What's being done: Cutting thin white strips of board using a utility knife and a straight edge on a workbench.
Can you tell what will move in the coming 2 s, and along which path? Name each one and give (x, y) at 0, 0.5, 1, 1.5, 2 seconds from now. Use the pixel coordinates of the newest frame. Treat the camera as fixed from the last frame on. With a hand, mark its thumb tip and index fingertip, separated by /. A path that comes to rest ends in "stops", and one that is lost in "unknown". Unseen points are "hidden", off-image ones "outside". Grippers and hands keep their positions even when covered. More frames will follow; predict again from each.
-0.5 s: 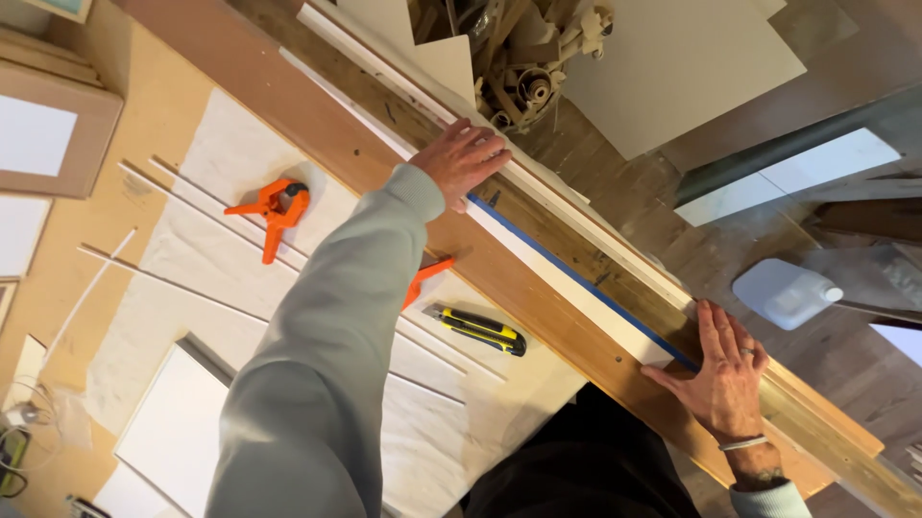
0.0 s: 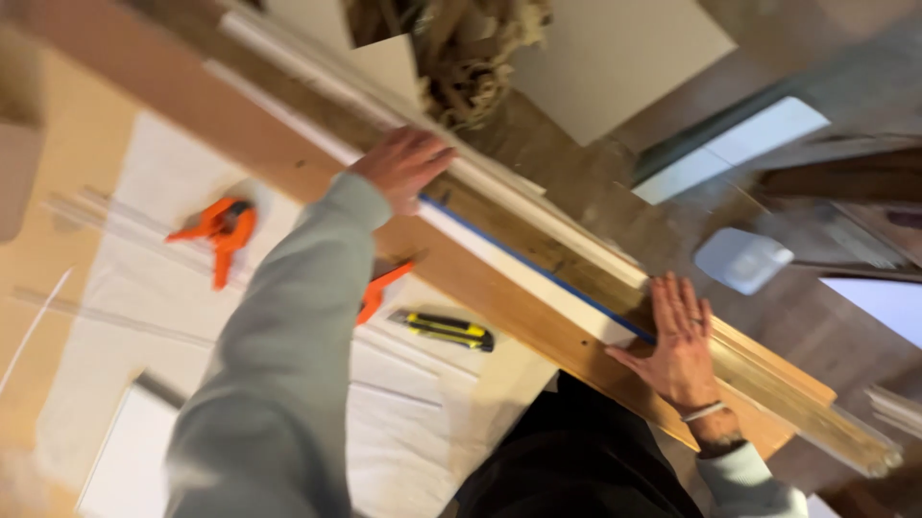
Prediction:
long white board strip: (449, 227) (447, 217) (452, 211) (467, 221) (467, 221)
left hand: (414, 201)/(452, 148) (412, 205)/(451, 141) (413, 201)/(455, 143) (432, 203)/(472, 148) (439, 199)/(474, 147)
right hand: (608, 344)/(659, 277) (612, 346)/(664, 272) (653, 343)/(692, 273) (639, 348)/(689, 272) (634, 349)/(682, 275)

